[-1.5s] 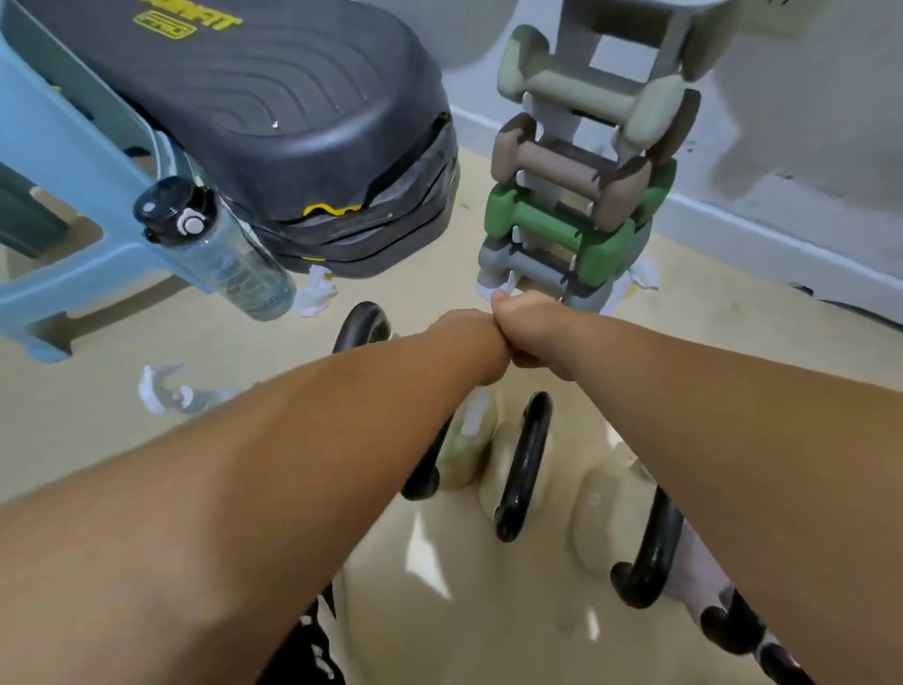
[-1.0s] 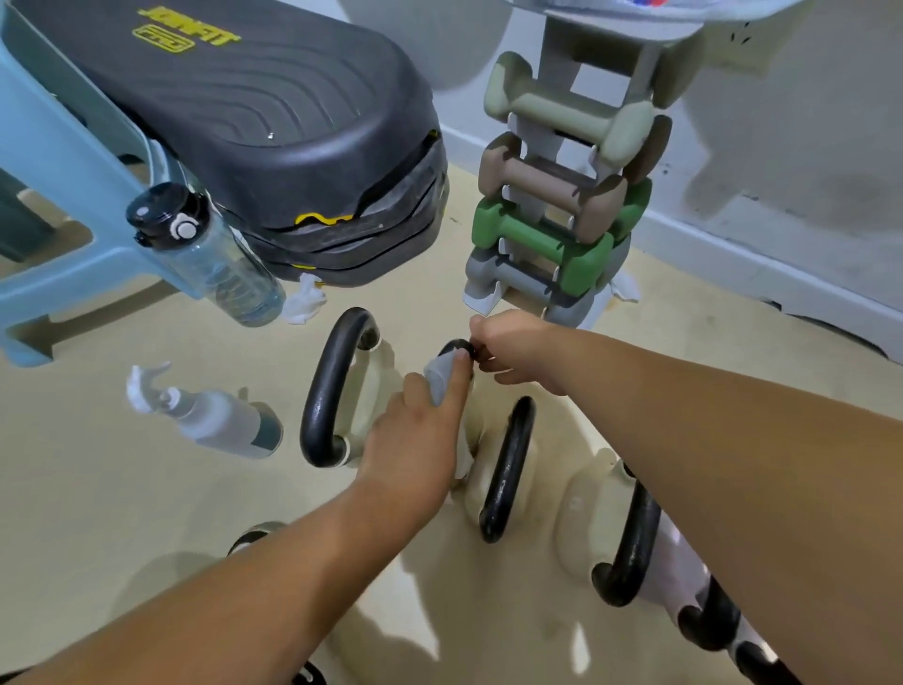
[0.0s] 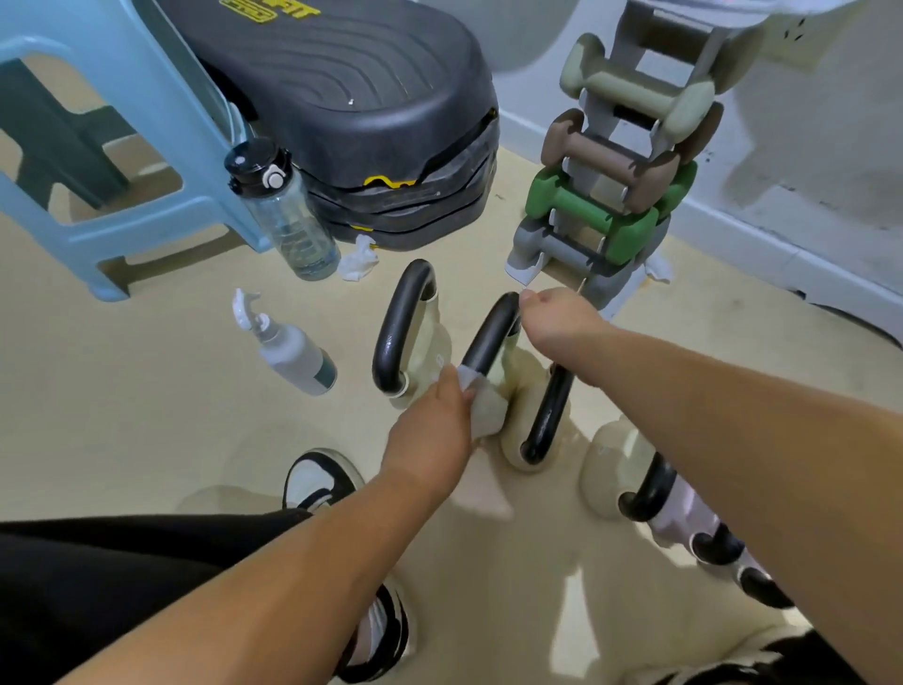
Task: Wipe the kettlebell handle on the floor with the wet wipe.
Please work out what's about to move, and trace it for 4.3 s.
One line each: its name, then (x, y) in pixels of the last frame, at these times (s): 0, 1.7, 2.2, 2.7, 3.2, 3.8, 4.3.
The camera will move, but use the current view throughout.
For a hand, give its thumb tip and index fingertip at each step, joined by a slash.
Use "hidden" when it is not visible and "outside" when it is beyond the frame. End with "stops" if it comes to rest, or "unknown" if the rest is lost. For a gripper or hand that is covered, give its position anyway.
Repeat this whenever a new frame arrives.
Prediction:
white wet wipe: (483, 401) (399, 310) (398, 304) (415, 277) hidden hidden (546, 382)
left hand: (466, 395)/(460, 384) (399, 321)/(385, 299) (400, 322)/(399, 311) (416, 308)/(397, 267) (423, 280)/(426, 277) (431, 431)/(439, 442) (547, 389)/(546, 422)
right hand: (533, 298)/(533, 329) (439, 293)/(434, 295) (434, 281)/(420, 290) (430, 242)/(435, 267) (457, 268)/(442, 269) (511, 296)/(499, 302) (585, 344)/(586, 375)

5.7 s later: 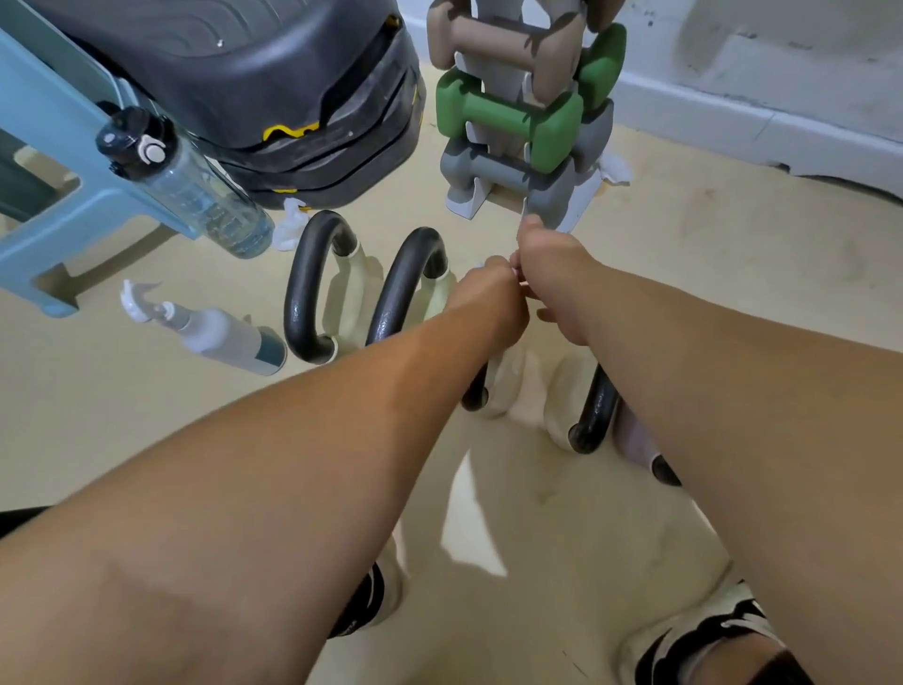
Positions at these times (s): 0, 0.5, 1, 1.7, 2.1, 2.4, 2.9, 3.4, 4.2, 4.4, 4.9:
white wet wipe: hidden (491, 314) (486, 320) (481, 328) (482, 338) (483, 346) (510, 291) (499, 379) (481, 392) (467, 397) (453, 370)
left hand: (499, 297)/(494, 284) (498, 347)/(503, 285) (505, 307)/(507, 311) (503, 395)/(506, 342) (500, 295)/(508, 285) (489, 388)/(469, 331) (488, 267)/(496, 307) (484, 381)/(469, 356) (478, 397)/(449, 339) (443, 389)/(440, 362) (479, 366)/(472, 340)
right hand: (527, 219)/(503, 257) (525, 255)/(514, 283) (550, 249)/(533, 278) (524, 247)/(503, 283) (557, 238)/(535, 267) (521, 238)/(499, 272) (514, 279)/(505, 289) (483, 285)/(492, 269) (476, 291)/(498, 281) (478, 293)/(503, 285) (494, 291)/(494, 303)

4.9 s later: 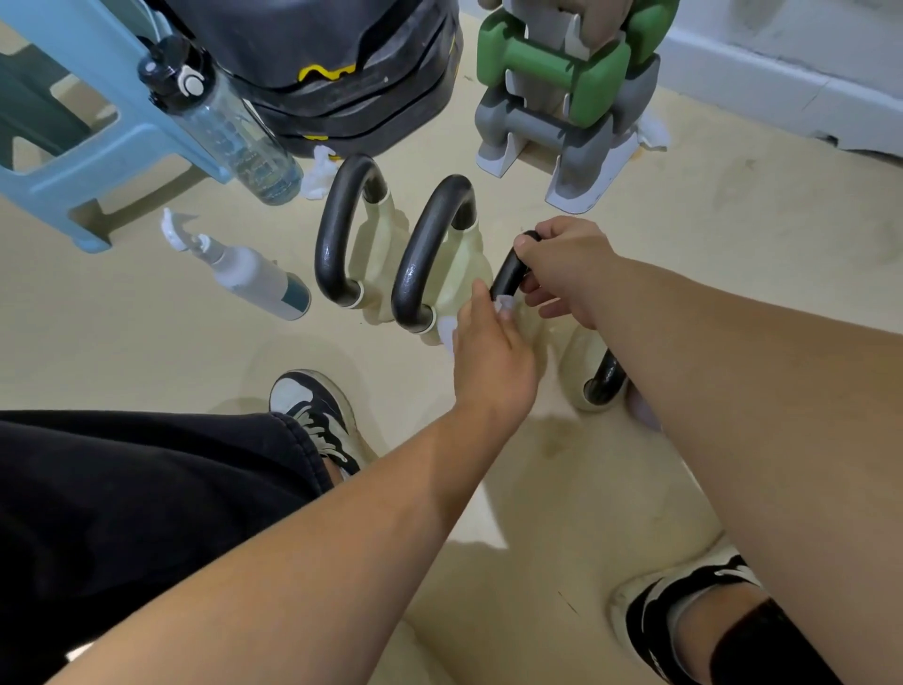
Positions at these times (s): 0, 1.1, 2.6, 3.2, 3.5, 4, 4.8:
white wet wipe: (477, 316) (500, 291) (523, 261) (506, 298) (498, 317) (485, 345) (640, 345)
left hand: (503, 313)/(497, 289) (480, 288)/(479, 253) (509, 298)/(503, 262) (522, 264)/(529, 228) (538, 255)/(539, 263) (506, 414)/(517, 411) (655, 353)/(640, 319)
right hand: (524, 240)/(522, 254) (509, 288)/(503, 282) unknown

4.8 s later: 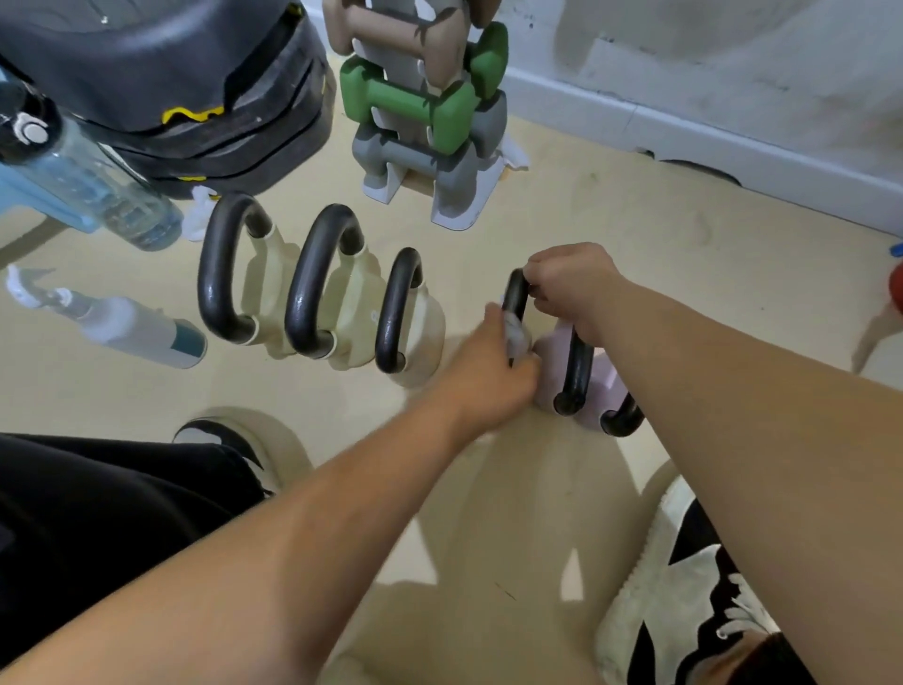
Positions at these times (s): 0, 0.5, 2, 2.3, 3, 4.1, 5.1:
white wet wipe: (515, 336) (513, 333) (509, 362) (510, 356) (511, 344) (541, 296) (532, 323)
left hand: (526, 341)/(514, 314) (510, 336)/(520, 331) (511, 368)/(482, 309) (513, 297)/(515, 298) (515, 337)/(488, 297) (533, 332)/(535, 298) (520, 353)/(529, 340)
right hand: (534, 281)/(531, 276) (534, 277)/(527, 275) (542, 270)/(542, 276) (535, 278)/(536, 287) (526, 273)/(527, 283) (565, 193)/(534, 245) (557, 217)/(553, 249)

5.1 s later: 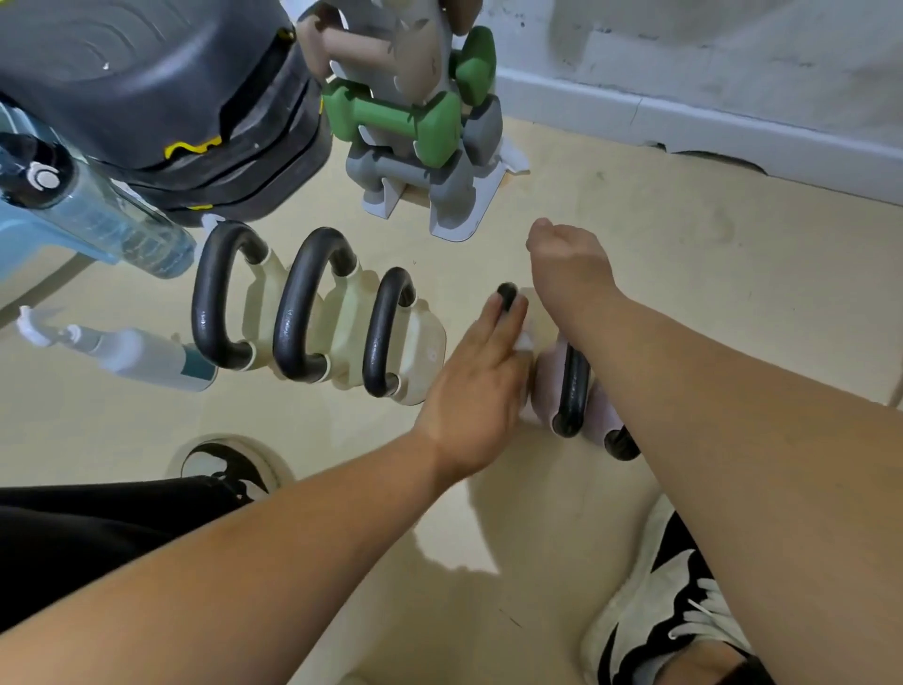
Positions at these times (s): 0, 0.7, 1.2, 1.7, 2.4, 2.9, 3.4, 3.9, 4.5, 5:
white wet wipe: (523, 340) (446, 340) (478, 290) (490, 289) (488, 349) (485, 370) (482, 393) (494, 384) (508, 374) (476, 288)
left hand: (511, 373)/(523, 358) (443, 358)/(473, 339) (447, 385)/(467, 363) (449, 389)/(464, 377) (446, 397)/(455, 378) (449, 379)/(460, 360) (443, 391)/(459, 371) (436, 367)/(454, 365) (436, 369)/(449, 368) (438, 358)/(452, 359)

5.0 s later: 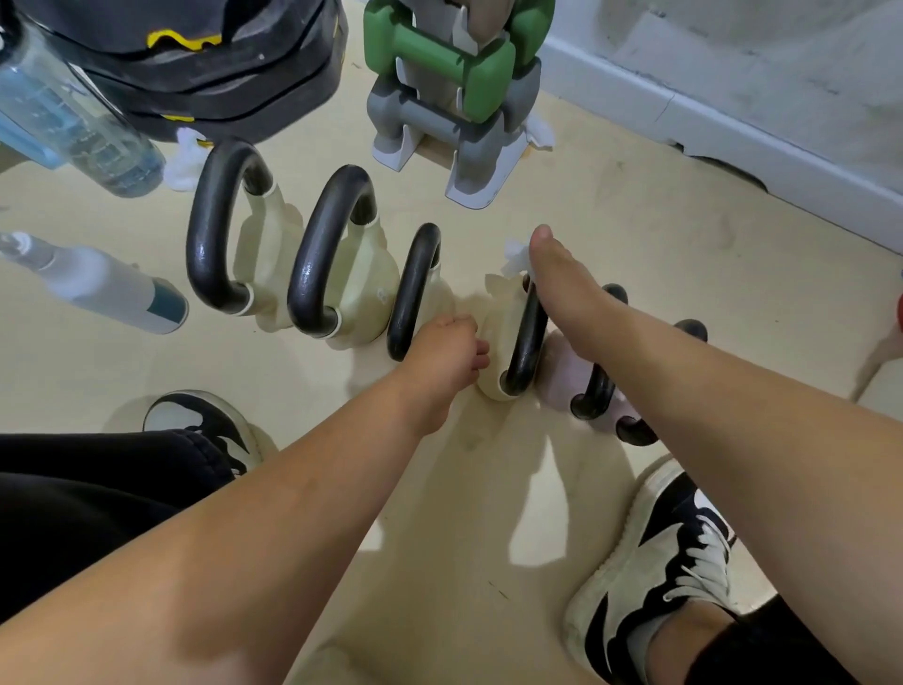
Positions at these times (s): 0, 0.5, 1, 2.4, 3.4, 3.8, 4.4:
white wet wipe: (516, 258) (524, 336) (520, 304) (601, 279) (612, 283) (621, 326) (625, 309)
left hand: (468, 327)/(479, 329) (484, 337)/(499, 340) (472, 333)/(487, 333) (573, 341)/(597, 336) (575, 320)/(587, 311) (607, 347)/(634, 319) (648, 332)/(622, 333)
right hand: (539, 236)/(509, 260) (533, 316)/(519, 325) (538, 292)/(514, 310) (599, 343)/(604, 273) (578, 324)/(564, 278) (628, 344)/(611, 321) (630, 274)/(620, 285)

